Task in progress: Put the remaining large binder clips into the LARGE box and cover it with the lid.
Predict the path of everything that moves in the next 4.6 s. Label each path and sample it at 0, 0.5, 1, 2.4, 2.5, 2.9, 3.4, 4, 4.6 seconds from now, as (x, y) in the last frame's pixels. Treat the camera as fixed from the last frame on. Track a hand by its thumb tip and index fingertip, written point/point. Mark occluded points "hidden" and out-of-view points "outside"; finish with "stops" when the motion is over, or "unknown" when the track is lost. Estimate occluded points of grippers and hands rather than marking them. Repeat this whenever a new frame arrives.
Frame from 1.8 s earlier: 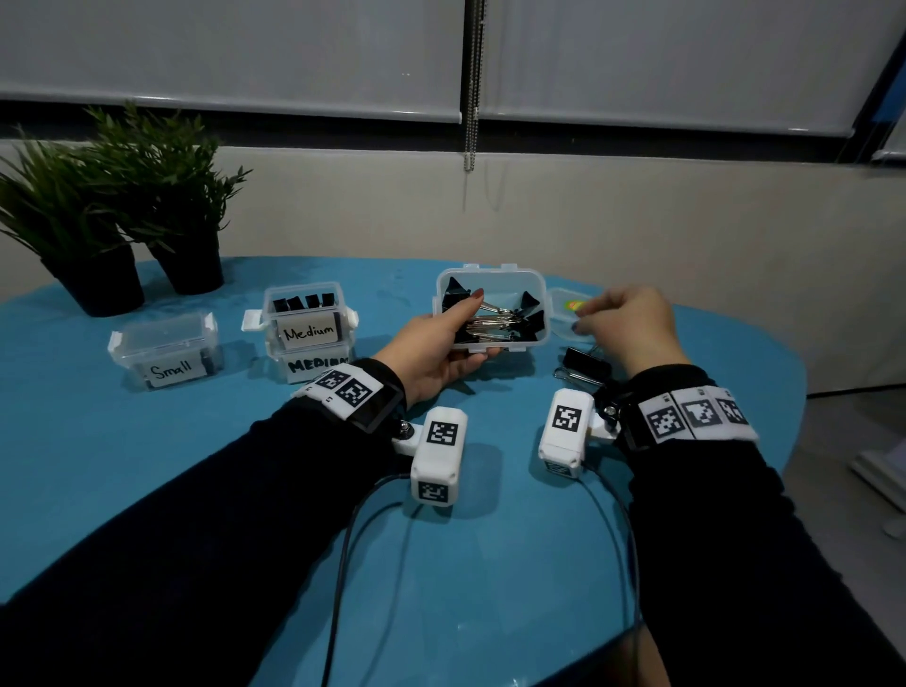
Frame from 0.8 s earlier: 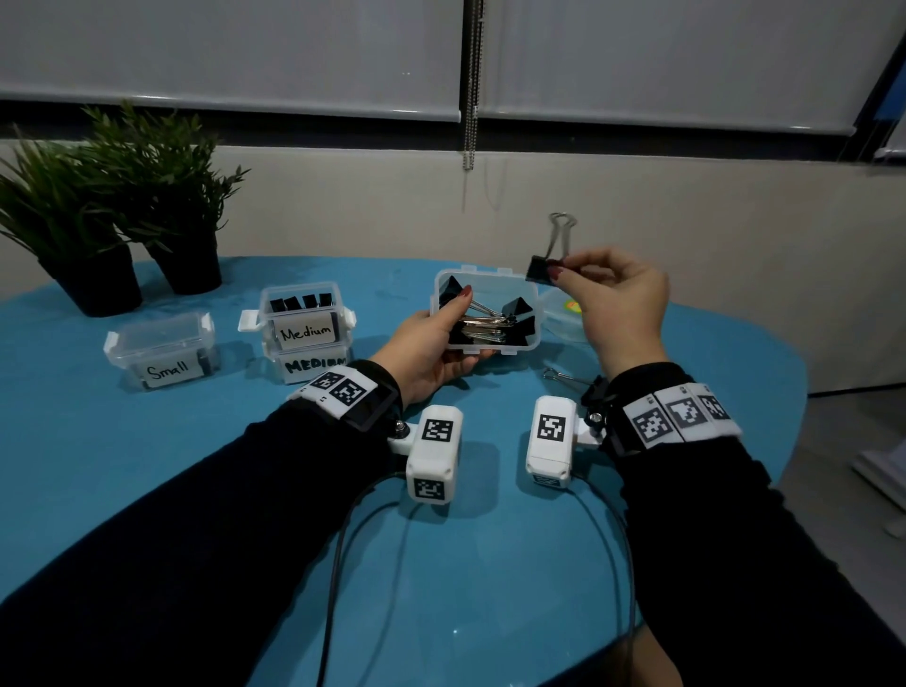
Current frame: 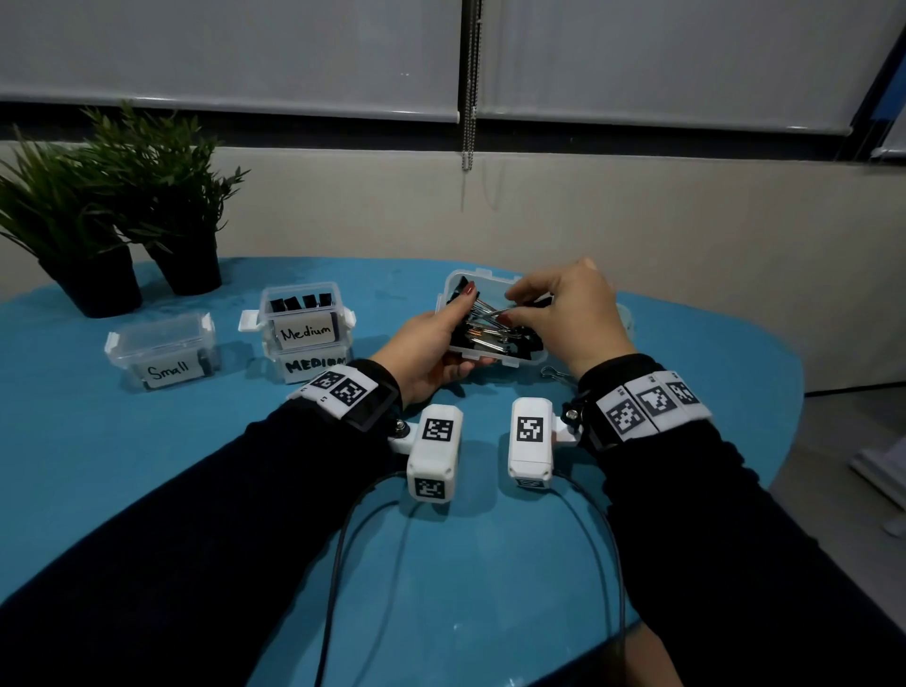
large black binder clip: (578, 380) (578, 380) (578, 380) (578, 380) (578, 380) (578, 380) (583, 375) (503, 291) (510, 292)
left hand: (479, 284)/(484, 322) (478, 285)/(487, 321) (470, 284)/(484, 320) (491, 291)/(466, 315) (490, 296)/(464, 313) (485, 291)/(442, 304) (481, 291)/(444, 301) (483, 291)/(454, 304) (484, 295)/(460, 306)
right hand: (498, 305)/(507, 293) (504, 304)/(503, 297) (499, 296)/(505, 292) (522, 308)/(489, 312) (520, 310)/(489, 311) (548, 340)/(555, 323) (557, 339)/(566, 342) (502, 296)/(498, 275) (512, 288)/(499, 277)

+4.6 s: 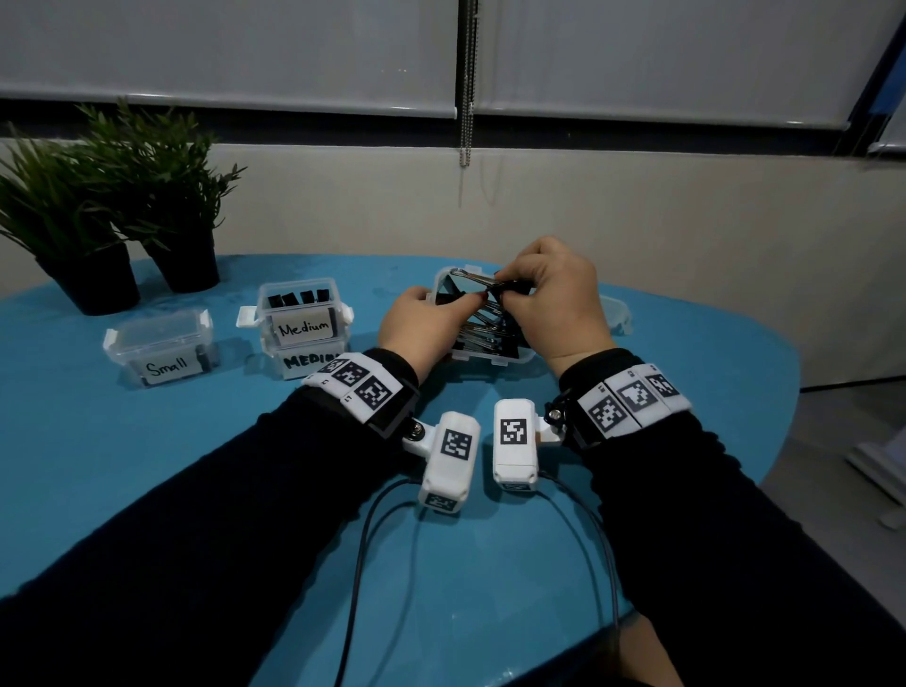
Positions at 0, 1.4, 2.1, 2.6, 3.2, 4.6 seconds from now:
clear box labeled LARGE: (481, 319) (478, 318) (471, 320) (474, 328) (465, 335) (469, 325)
clear lid with yellow sticker: (616, 313) (616, 313) (616, 313) (616, 313) (616, 313) (545, 240)
left hand: (482, 290)/(458, 301) (479, 271)/(464, 312) (471, 289)/(458, 308) (483, 329)/(453, 295) (478, 341)/(435, 286) (470, 339)/(448, 308)
right hand: (510, 284)/(497, 272) (502, 291)/(508, 273) (481, 294)/(502, 286) (504, 279)/(493, 290) (478, 296)/(492, 295) (556, 256)/(569, 260)

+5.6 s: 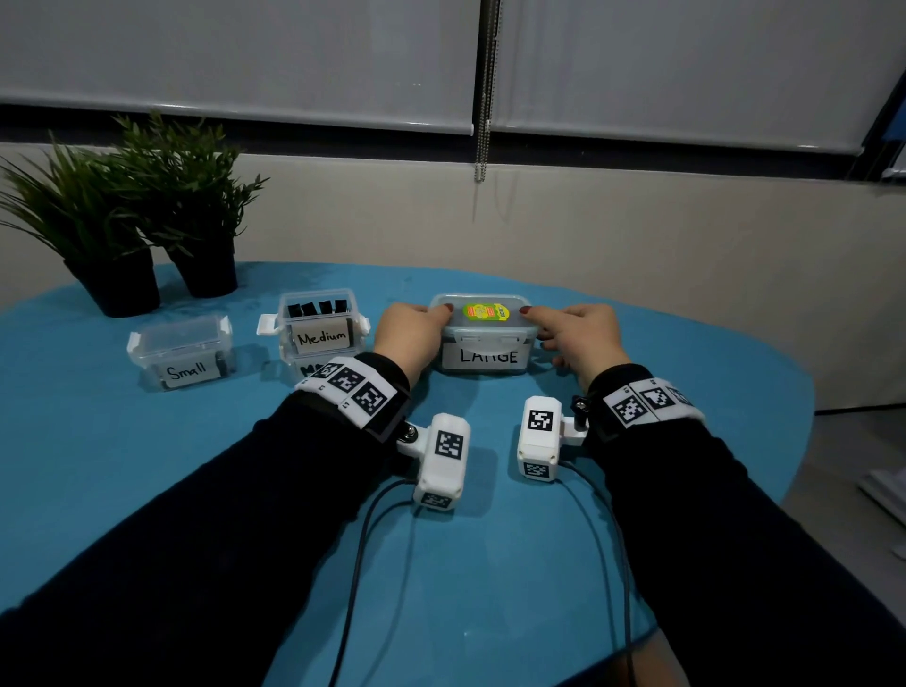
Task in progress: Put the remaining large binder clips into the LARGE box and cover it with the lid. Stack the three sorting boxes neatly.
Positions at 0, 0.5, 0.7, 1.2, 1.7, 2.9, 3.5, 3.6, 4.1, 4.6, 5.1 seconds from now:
clear box labeled Small: (183, 353) (183, 353) (183, 353) (183, 353) (183, 353) (195, 318) (316, 278) (314, 279) (308, 280) stops
left hand: (451, 302)/(452, 324) (443, 306)/(443, 293) (494, 322)/(452, 288) (496, 333)/(460, 283) (462, 262)/(428, 232) (204, 333)/(188, 312) (320, 294)/(299, 256) (318, 292)/(294, 251) (317, 300)/(281, 241) (318, 305)/(304, 262) (318, 303)/(306, 260)
right hand: (522, 304)/(543, 326) (517, 305)/(533, 298) (479, 344)/(497, 290) (484, 360)/(491, 295) (463, 272)/(490, 240) (309, 359)/(329, 318) (316, 355)/(334, 319) (314, 356)/(331, 318) (311, 356)/(330, 318) (344, 356)/(362, 323) (343, 329)/(358, 293)

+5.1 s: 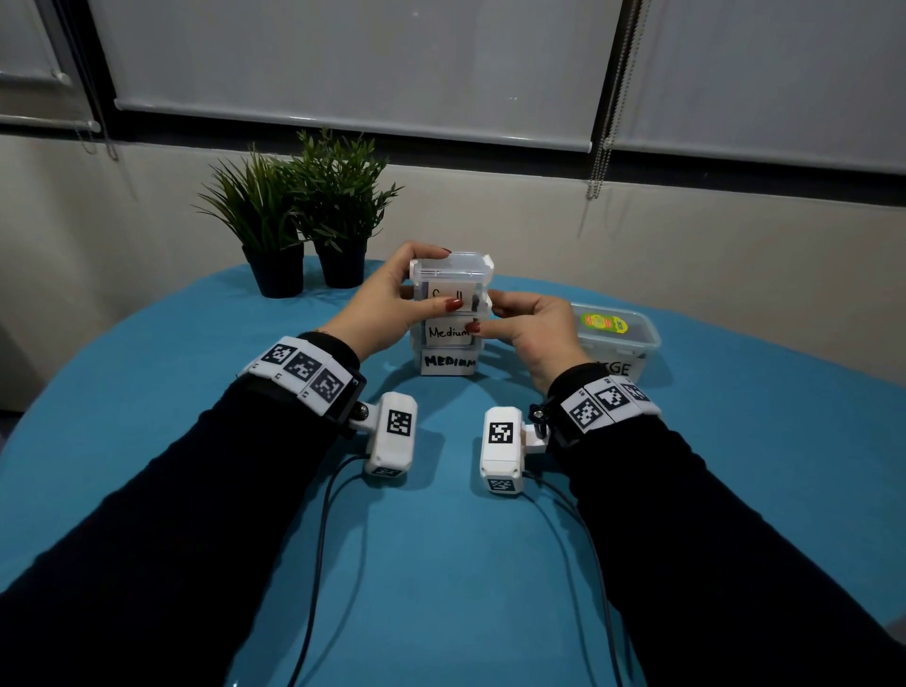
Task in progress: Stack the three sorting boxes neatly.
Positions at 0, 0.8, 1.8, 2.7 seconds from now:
clear box labeled LARGE: (610, 353) (610, 353) (592, 347) (486, 300)
clear lid with yellow sticker: (606, 324) (606, 324) (593, 319) (488, 276)
clear box labeled Small: (452, 283) (452, 280) (455, 276) (420, 245)
clear box labeled Medium: (449, 330) (449, 328) (454, 321) (420, 282)
clear box labeled MEDIUM in bold capitals: (449, 361) (449, 357) (454, 351) (421, 306)
left hand: (454, 302)/(446, 262) (448, 298)/(436, 318) (452, 311)/(443, 282) (416, 279)/(400, 253)
right hand: (470, 328)/(484, 296) (451, 322)/(460, 294) (582, 319)/(623, 314) (477, 276)/(514, 270)

